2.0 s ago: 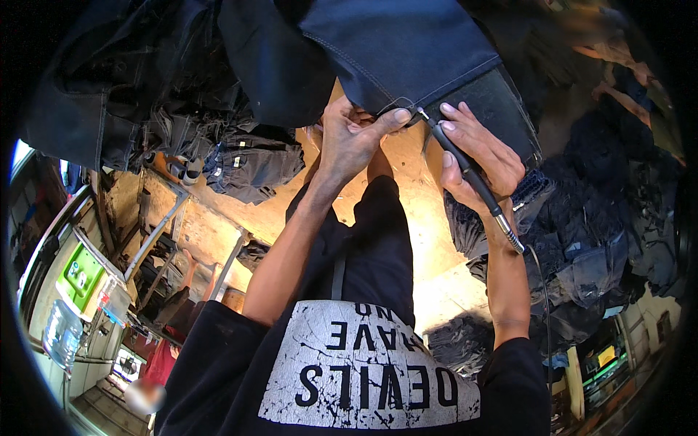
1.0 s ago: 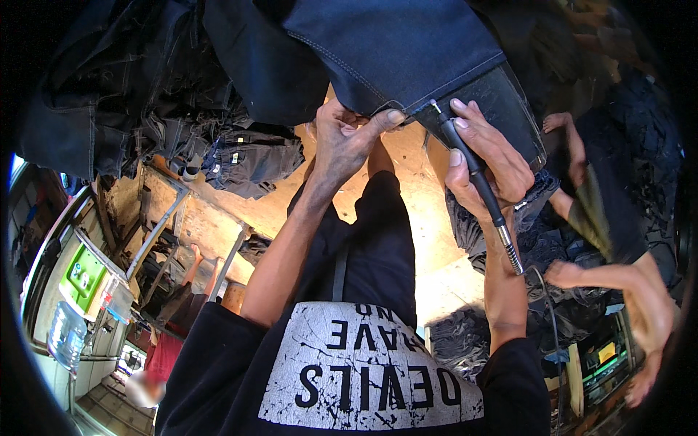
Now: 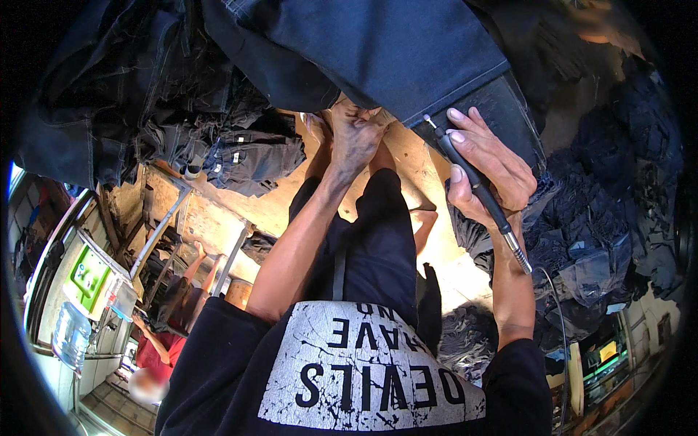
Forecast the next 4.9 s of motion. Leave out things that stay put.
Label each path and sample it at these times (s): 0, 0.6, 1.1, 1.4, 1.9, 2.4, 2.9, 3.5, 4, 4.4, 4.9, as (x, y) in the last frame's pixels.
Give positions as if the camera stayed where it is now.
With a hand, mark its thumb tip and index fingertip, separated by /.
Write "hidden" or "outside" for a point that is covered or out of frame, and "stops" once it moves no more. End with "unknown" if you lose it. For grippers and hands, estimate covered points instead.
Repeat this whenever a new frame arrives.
black corded rotary grinder pen: (477, 186) (483, 185) (482, 192) (484, 191) (491, 187) (495, 184) (497, 185) (502, 180) (505, 176) (509, 175) (500, 106)
dark blue denim shorts: (365, 49) (368, 49) (368, 50) (368, 51) (370, 53) (373, 55) (367, 55) (369, 58) (370, 60) (366, 57) outside
left hand: (389, 108)/(387, 111) (383, 114)/(374, 122) (388, 113)/(379, 114) (388, 108)/(387, 108) (391, 113)/(385, 102) (393, 101)/(393, 109) (406, 100)/(401, 98) (408, 109)/(381, 79) (414, 116)/(391, 84) (417, 114)/(396, 84) (222, 71)/(198, 38)
right hand: (461, 161)/(453, 134) (468, 157)/(464, 129) (466, 166)/(461, 136) (467, 163)/(465, 135) (475, 159)/(473, 131) (481, 158)/(478, 129) (486, 158)/(484, 127) (490, 155)/(493, 123) (494, 153)/(500, 122) (498, 152)/(506, 122) (469, 37)/(500, 29)

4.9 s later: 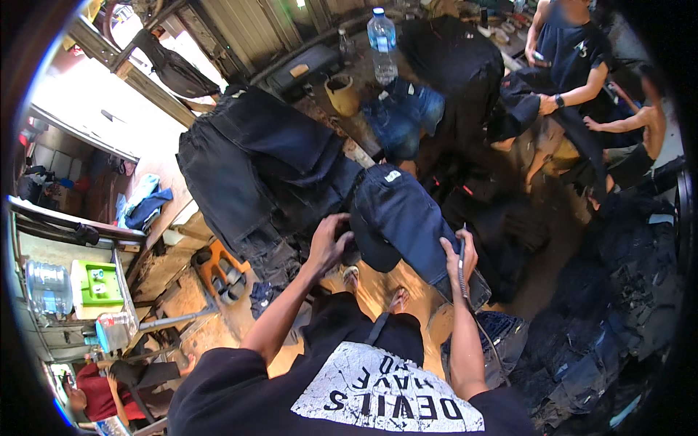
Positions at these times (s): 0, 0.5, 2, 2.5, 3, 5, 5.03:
black corded rotary grinder pen: (461, 267) (491, 302) (458, 267) (415, 249) (410, 249) (416, 240) (416, 241)
dark blue denim shorts: (398, 216) (420, 241) (409, 222) (409, 215) (404, 212) stops
left hand: (351, 236)/(347, 215) (376, 218)/(368, 203) (402, 238)/(391, 214) (390, 235)/(373, 208) (387, 235)/(370, 209) (388, 239)/(388, 219) (388, 239)/(388, 218)
right hand: (449, 239)/(461, 233) (477, 278)/(489, 274) (452, 251)/(458, 243) (404, 238)/(404, 227) (400, 242)/(398, 230) (407, 233)/(410, 221) (407, 232)/(410, 221)

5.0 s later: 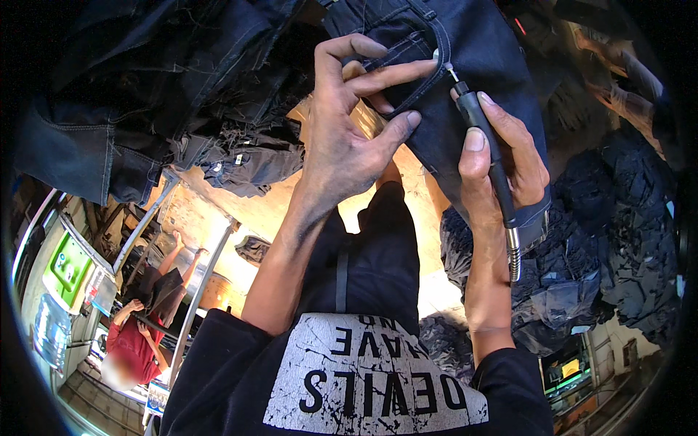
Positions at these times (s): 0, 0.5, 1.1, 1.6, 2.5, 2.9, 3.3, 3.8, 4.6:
black corded rotary grinder pen: (493, 161) (490, 150) (517, 223) (522, 235) (491, 246) (494, 245) (497, 245) (537, 254) (582, 219)
dark blue denim shorts: (464, 71) (462, 61) (459, 67) (441, 69) (458, 120) (459, 124) (455, 119) (450, 112) (436, 76)
left hand: (412, 118)/(422, 70) (408, 108)/(386, 48) outside (467, 171)/(440, 147) (457, 185)/(443, 176) (456, 187)/(443, 181) (451, 183)/(437, 175) (446, 180)/(433, 175) (435, 161)/(421, 155)
right hand: (471, 125)/(485, 97) (470, 113)/(481, 82) (511, 189)/(529, 166) (513, 203)/(523, 191) (480, 221)/(486, 206) (483, 220)/(489, 205) (485, 219)/(494, 203) (534, 232)/(551, 209) (573, 174)/(588, 175)

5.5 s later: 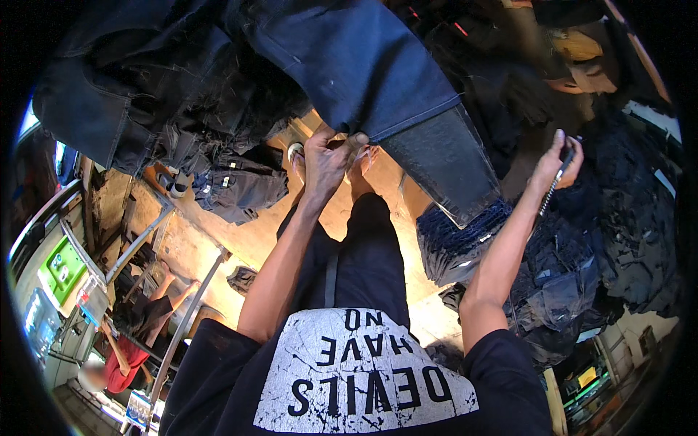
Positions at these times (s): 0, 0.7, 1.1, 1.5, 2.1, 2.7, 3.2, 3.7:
black corded rotary grinder pen: (564, 166) (437, 188) (432, 193) (432, 191) (437, 190) (439, 188) (442, 185) (446, 184)
dark blue denim shorts: (349, 63) (371, 88) (369, 90) (369, 93) (371, 94) stops
left hand: (364, 137)/(357, 138) (367, 134)/(362, 130) (371, 132)/(364, 135) (370, 132)/(364, 132) (364, 134)/(364, 136) (355, 142)/(357, 140) (357, 138)/(360, 135) (369, 131)/(349, 115)
right hand: (562, 131)/(567, 135) (419, 168)/(419, 150) (412, 174)/(411, 157) (413, 173)/(412, 155) (417, 171)/(418, 153) (421, 170)/(423, 152) (426, 168)/(429, 150) (431, 167)/(435, 147)

